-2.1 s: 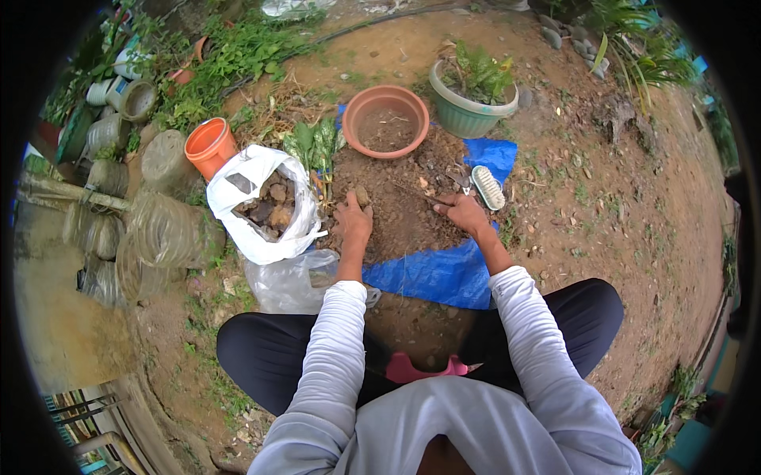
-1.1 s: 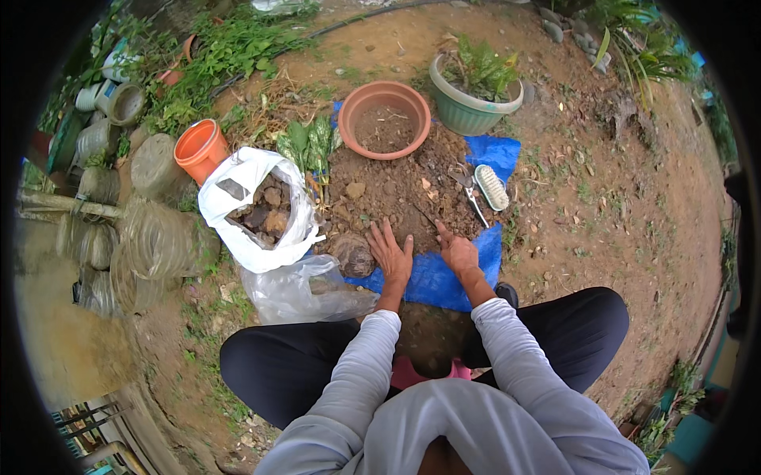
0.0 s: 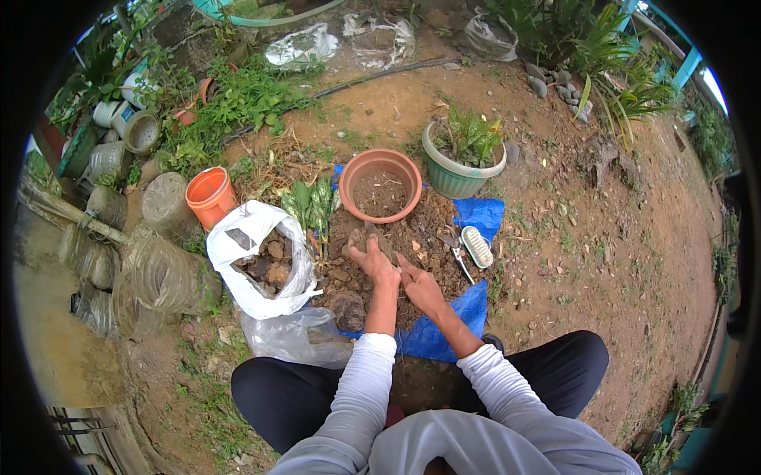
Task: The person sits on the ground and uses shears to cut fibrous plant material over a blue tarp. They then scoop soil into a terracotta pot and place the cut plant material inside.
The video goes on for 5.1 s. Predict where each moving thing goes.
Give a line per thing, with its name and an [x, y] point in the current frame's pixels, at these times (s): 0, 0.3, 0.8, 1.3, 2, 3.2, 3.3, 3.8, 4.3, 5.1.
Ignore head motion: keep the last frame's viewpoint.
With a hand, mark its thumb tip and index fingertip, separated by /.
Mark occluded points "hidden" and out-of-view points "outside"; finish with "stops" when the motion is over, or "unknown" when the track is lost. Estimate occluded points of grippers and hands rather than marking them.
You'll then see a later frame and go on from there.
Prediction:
dark-bladed digging knife: [396, 260] [394, 192] [414, 218] [424, 264] [412, 302] [379, 207] [386, 208] [409, 206] [420, 261] [410, 293]
left hand: [373, 236]/[358, 233] [372, 174]/[345, 175] [362, 176]/[356, 169] [394, 289]/[371, 290] [379, 276]/[373, 285] [360, 207]/[353, 203] [359, 210]/[356, 207] [345, 225]/[345, 226] [382, 265]/[353, 261] [380, 263]/[369, 266]
right hand: [404, 271]/[400, 255] [404, 209]/[401, 192] [436, 238]/[434, 226] [437, 284]/[434, 268] [413, 306]/[410, 293] [398, 202]/[400, 200] [400, 200]/[402, 197] [432, 220]/[433, 216] [426, 274]/[425, 262] [409, 298]/[407, 284]

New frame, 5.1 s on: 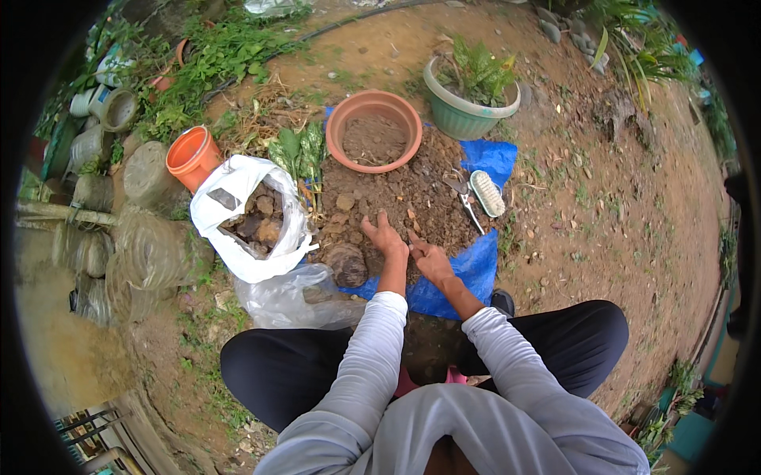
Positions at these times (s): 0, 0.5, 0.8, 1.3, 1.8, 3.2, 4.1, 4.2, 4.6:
dark-bladed digging knife: [413, 242] [391, 196] [385, 178] [391, 117] [407, 147] [429, 243] [390, 155] [382, 120] [383, 121]
left hand: [379, 211]/[366, 214] [350, 170]/[340, 169] [346, 154]/[338, 152] [355, 103]/[343, 109] [364, 118]/[361, 114] [388, 237]/[368, 236] [353, 130]/[331, 144] [360, 118]/[333, 122] [339, 123]/[334, 118]
right hand: [411, 248]/[409, 232] [404, 213]/[397, 192] [403, 198]/[395, 177] [414, 143]/[411, 123] [435, 168]/[430, 154] [430, 254]/[429, 238] [401, 176]/[396, 149] [406, 156]/[400, 127] [418, 142]/[420, 135]

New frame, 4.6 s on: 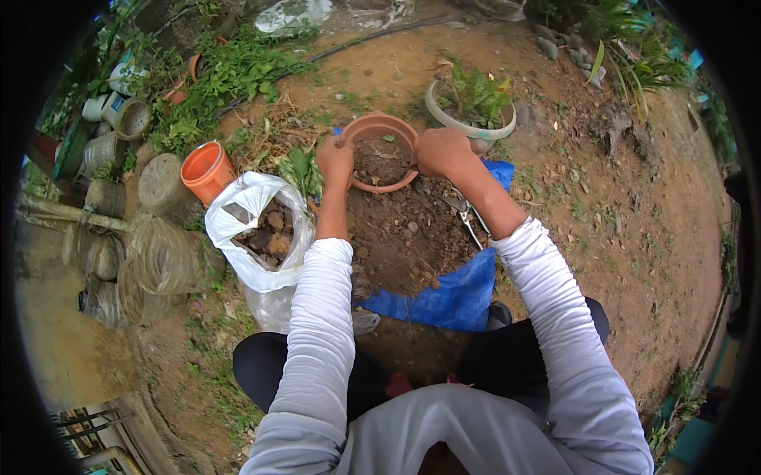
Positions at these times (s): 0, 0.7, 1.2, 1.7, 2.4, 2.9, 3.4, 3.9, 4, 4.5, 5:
dark-bladed digging knife: [394, 144] [395, 145] [381, 173] [418, 149] [445, 245] [440, 251] [430, 266] [405, 189] [401, 160] [405, 128] [389, 171]
small green leaf: [388, 138] [388, 138] hidden hidden [387, 190] [343, 216] stops
left hand: [354, 142]/[349, 138] [368, 165]/[353, 151] [348, 174]/[341, 152] [383, 152]/[381, 141] [382, 188]/[380, 192] [413, 270]/[384, 267] [409, 248]/[400, 249] [373, 166]/[365, 168] [373, 145]/[370, 150] [379, 124]/[378, 126] [376, 135]/[368, 137]
right hand: [426, 163]/[428, 157] [415, 153]/[419, 149] [404, 168]/[407, 162] [448, 145]/[454, 144] [451, 248]/[460, 244] [451, 278]/[449, 259] [438, 282]/[436, 265] [418, 214]/[413, 192] [415, 188]/[412, 169] [429, 138]/[430, 133] [410, 173]/[414, 170]

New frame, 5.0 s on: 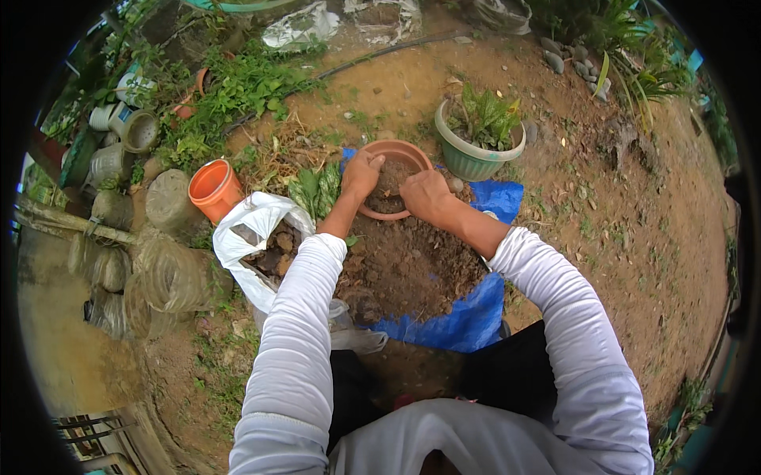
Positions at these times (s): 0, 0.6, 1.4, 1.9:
dark-bladed digging knife: [394, 196] [402, 176] [391, 177] [391, 170]
left hand: [379, 158]/[371, 161] [377, 168]/[378, 165] [361, 186]/[369, 181] [338, 220]/[332, 217]
right hand: [415, 198]/[419, 195] [426, 186]/[428, 182] [414, 177]/[416, 174] [418, 172]/[418, 167]

